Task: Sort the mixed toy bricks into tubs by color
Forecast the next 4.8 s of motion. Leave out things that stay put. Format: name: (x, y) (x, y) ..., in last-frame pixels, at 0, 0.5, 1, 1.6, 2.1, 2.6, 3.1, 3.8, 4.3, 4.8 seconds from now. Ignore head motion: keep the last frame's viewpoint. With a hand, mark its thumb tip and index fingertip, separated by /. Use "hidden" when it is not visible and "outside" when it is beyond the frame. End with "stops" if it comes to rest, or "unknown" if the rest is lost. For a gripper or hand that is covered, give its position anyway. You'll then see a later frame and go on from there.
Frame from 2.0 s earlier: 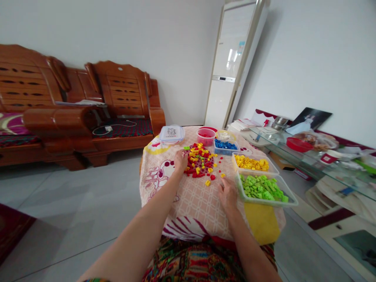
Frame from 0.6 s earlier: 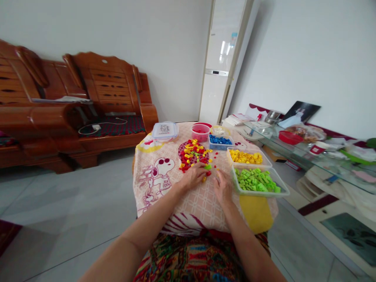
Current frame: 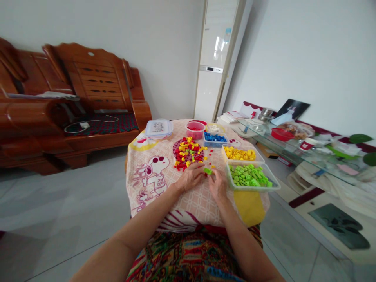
green toy brick: (208, 171) (234, 174) hidden hidden hidden hidden hidden hidden hidden hidden
left hand: (201, 174)/(206, 174) (192, 166)/(196, 166) (188, 154)/(189, 151) (190, 157)/(192, 155) (206, 175)/(213, 167) (208, 177)/(214, 170) (177, 160)/(177, 154) (179, 163)/(181, 157) stops
right hand: (210, 175)/(209, 170) (231, 169)/(231, 162) (216, 179)/(213, 173) (216, 179)/(213, 173) (213, 177)/(209, 174) (213, 177)/(210, 177) (218, 175)/(217, 175) (204, 166)/(200, 163) (195, 159)/(191, 158) (205, 166)/(202, 165)

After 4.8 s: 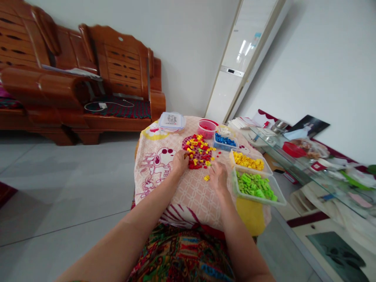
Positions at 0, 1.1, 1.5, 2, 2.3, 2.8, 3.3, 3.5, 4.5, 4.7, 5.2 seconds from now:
right hand: (212, 167)/(210, 165) (200, 153)/(197, 150) (201, 156)/(197, 156) (222, 167)/(219, 167) (242, 166)/(240, 164) (200, 157)/(197, 156) (207, 160)/(203, 160) (230, 165)/(227, 166) (220, 175)/(215, 173) (220, 176)/(215, 173) (224, 172)/(219, 168)

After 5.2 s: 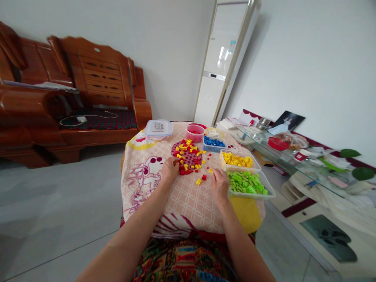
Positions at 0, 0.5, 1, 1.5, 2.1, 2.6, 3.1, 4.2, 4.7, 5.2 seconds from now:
left hand: (176, 163)/(179, 159) (177, 163)/(179, 159) (177, 163)/(179, 159) (177, 163)/(180, 159) (176, 163)/(179, 159) (176, 163)/(180, 160) (177, 163)/(181, 158) (188, 142)/(189, 139) (190, 146)/(190, 145) (197, 150)/(197, 150)
right hand: (216, 173)/(210, 170) (233, 160)/(230, 162) unknown

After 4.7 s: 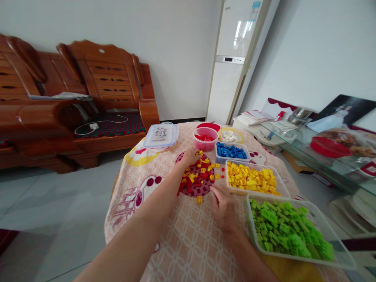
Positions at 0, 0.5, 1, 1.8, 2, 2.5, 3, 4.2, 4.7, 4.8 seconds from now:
left hand: (200, 156)/(200, 154) (208, 163)/(209, 162) (210, 163)/(212, 162) (218, 163)/(222, 161) (229, 169)/(233, 166) (214, 161)/(218, 160) (214, 169)/(218, 168) (213, 163)/(215, 162) (217, 166)/(222, 163) (218, 166)/(224, 162)
right hand: (216, 196)/(208, 187) (212, 203)/(204, 194) (258, 188)/(259, 197) (252, 189)/(253, 195) stops

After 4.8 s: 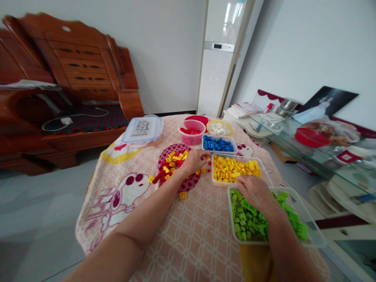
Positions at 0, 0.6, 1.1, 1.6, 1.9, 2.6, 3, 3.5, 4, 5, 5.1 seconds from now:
small flat yellow toy brick: (203, 170) (203, 170) (203, 170) (203, 170) (203, 170) (203, 170) (204, 169) (214, 164) hidden hidden hidden
rounded yellow toy brick: (198, 172) (198, 172) (198, 172) (198, 172) (198, 172) (198, 172) (198, 172) (198, 172) (198, 172) (217, 166) hidden
left hand: (204, 161)/(211, 156) (220, 172)/(225, 168) (197, 162)/(201, 161) (200, 161)/(204, 161) (216, 167)/(219, 167) (203, 167)/(205, 166) (202, 167)/(204, 168) (213, 165)/(215, 164) (198, 166)/(202, 165) (216, 169)/(219, 165) (218, 172)/(222, 167)

